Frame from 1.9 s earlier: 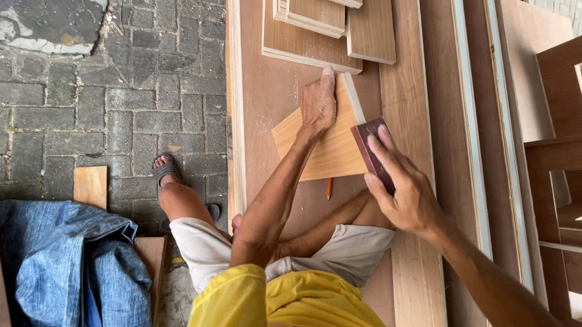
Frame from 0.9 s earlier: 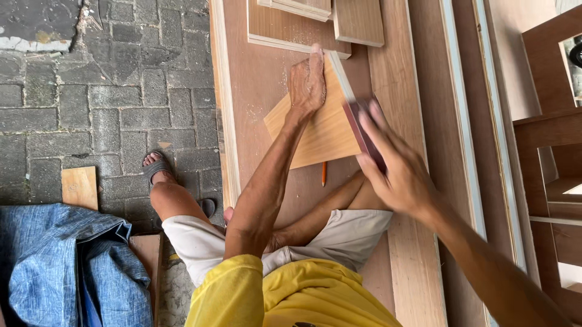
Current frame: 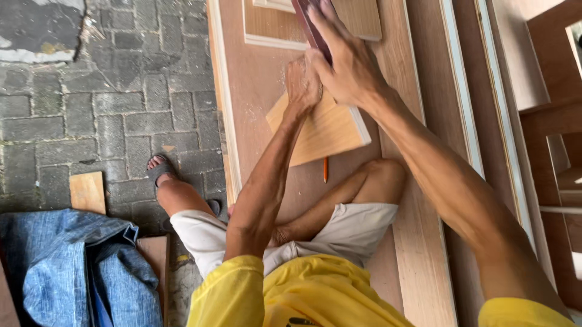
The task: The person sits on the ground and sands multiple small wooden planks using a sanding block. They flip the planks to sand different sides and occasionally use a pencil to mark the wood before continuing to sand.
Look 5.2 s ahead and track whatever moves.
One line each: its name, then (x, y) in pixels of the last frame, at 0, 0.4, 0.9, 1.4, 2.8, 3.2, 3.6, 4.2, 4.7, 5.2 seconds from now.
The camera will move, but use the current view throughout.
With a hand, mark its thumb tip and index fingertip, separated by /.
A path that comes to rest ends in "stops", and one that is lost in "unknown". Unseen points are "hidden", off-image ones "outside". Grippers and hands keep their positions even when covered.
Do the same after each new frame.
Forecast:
dark red sanding block: (314, 25) (332, 37) (339, 52) (351, 85) (361, 102) (332, 28) (348, 62) (333, 41) (431, 188) (354, 146)
small light wooden plank: (320, 120) (316, 109) (317, 113) (318, 118) (322, 112) (325, 113) (321, 109) (326, 109) (350, 108) (356, 117)
left hand: (307, 45)/(311, 76) (312, 37)/(316, 70) (312, 35)/(331, 52) (314, 38)/(313, 72) (315, 34)/(330, 50) (316, 35)/(322, 69) (320, 36)/(320, 68) (319, 43)/(328, 62) (356, 46)/(332, 70) (338, 137)/(323, 135)
right hand: (315, 52)/(315, 8) (323, 55)/(323, 13) (330, 66)/(329, 24) (337, 91)/(337, 48) (349, 108)/(350, 65) (328, 48)/(327, 5) (343, 77)/(342, 34) (334, 57)/(332, 14) (441, 191)/(460, 162) (382, 159)/(408, 138)

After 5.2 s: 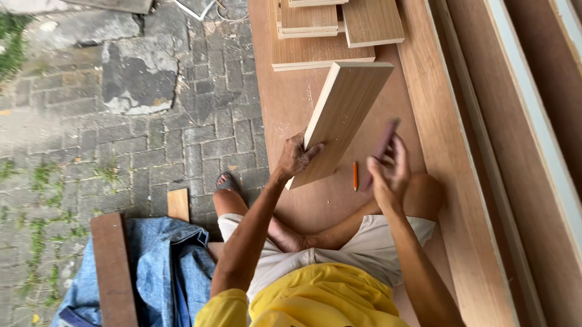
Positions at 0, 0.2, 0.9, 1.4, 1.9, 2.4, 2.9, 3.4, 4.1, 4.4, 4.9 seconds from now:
dark red sanding block: (382, 153) (319, 127) (321, 41) (392, 121) (394, 136) stops
small light wooden plank: (340, 123) (335, 126) (326, 163) (288, 154) (294, 147) (353, 133) (394, 72) (394, 27) (373, 31) stops
small light wooden plank: (318, 2) (318, 2) (318, 2) (318, 2) (318, 2) (318, 2) (318, 2) (318, 2) (318, 2) outside outside
left hand: (324, 143)/(313, 143) (317, 150)/(312, 149) (309, 182)/(310, 176) (277, 168)/(270, 174) (280, 151)/(279, 147) (330, 129)/(331, 130) (363, 104)/(376, 115) (292, 149)/(278, 135) (289, 145)/(276, 131) stops
right hand: (369, 159)/(395, 136) (321, 146)/(328, 125) (320, 72)/(329, 43) (379, 133)/(395, 111) (337, 198)/(343, 177) (386, 194)/(395, 181) (411, 130)/(407, 128) (408, 54)/(407, 59) (346, 35)/(348, 43) outside outside

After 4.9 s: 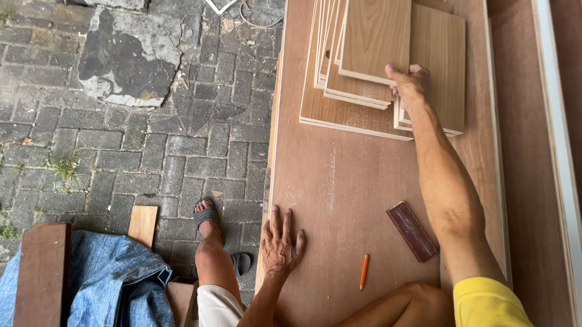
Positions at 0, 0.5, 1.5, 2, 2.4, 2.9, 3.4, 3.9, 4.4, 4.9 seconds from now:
dark red sanding block: (412, 232) (412, 232) (402, 222) (398, 233) (345, 230) (350, 226) (350, 219) (356, 116) (352, 106) (355, 165)
small light wooden plank: (376, 37) (360, 162) (343, 201) (335, 183) (334, 179) (333, 169) (333, 177) (338, 183) (338, 181) (337, 173)
left hand: (301, 233)/(287, 211) (290, 255)/(283, 234) (350, 293)/(335, 249) (342, 268)/(331, 230) (338, 269)/(326, 231) (334, 257)/(328, 215) (335, 258)/(325, 223) (344, 270)/(328, 223) (339, 261)/(331, 223) (333, 257)/(331, 219)
right hand: (385, 69)/(396, 72) (377, 246)/(380, 240) (407, 255)/(426, 234) (392, 256)/(415, 234) (325, 264)/(337, 238) (328, 238)/(335, 211) (327, 240)/(337, 215) (336, 138)/(344, 113) (336, 124)/(343, 99) (330, 175)/(336, 150)

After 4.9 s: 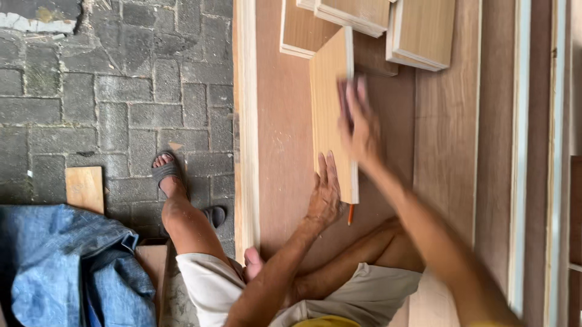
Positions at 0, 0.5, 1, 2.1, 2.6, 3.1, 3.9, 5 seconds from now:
dark red sanding block: (350, 104) (354, 147) (356, 130) (355, 85) (347, 83) (347, 77) (350, 120) (352, 103)
small light wooden plank: (333, 114) (330, 115) (333, 116) (337, 126) (335, 129) (334, 121) (332, 134) (335, 128)
left hand: (333, 201)/(332, 163) (344, 203)/(331, 157) (342, 203)/(334, 162) (342, 199)/(332, 162) (340, 197)/(330, 160) (345, 196)/(331, 157) (341, 191)/(335, 159) (345, 195)/(333, 160)
right hand: (340, 114)/(353, 85) (342, 154)/(350, 124) (345, 138)/(357, 106) (347, 91)/(355, 66) (338, 86)/(344, 57) (338, 84)/(343, 59) (342, 126)/(354, 102) (344, 110)/(353, 88)

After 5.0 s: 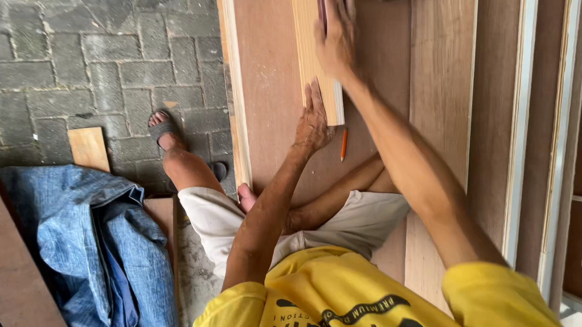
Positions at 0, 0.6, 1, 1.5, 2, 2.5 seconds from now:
dark red sanding block: (327, 15) (332, 22) outside (326, 29) (333, 29) outside
small light wooden plank: (316, 53) (315, 49) (321, 33) (310, 20) (316, 31) (321, 48)
left hand: (332, 127)/(315, 87) (326, 126)/(316, 86) (320, 119)/(318, 75) (331, 125)/(318, 79) (339, 131)/(323, 86) (330, 121)/(321, 84)
right hand: (320, 26)/outside (325, 37)/(332, 1) outside (312, 42)/(320, 6) (322, 35)/outside (326, 6)/outside

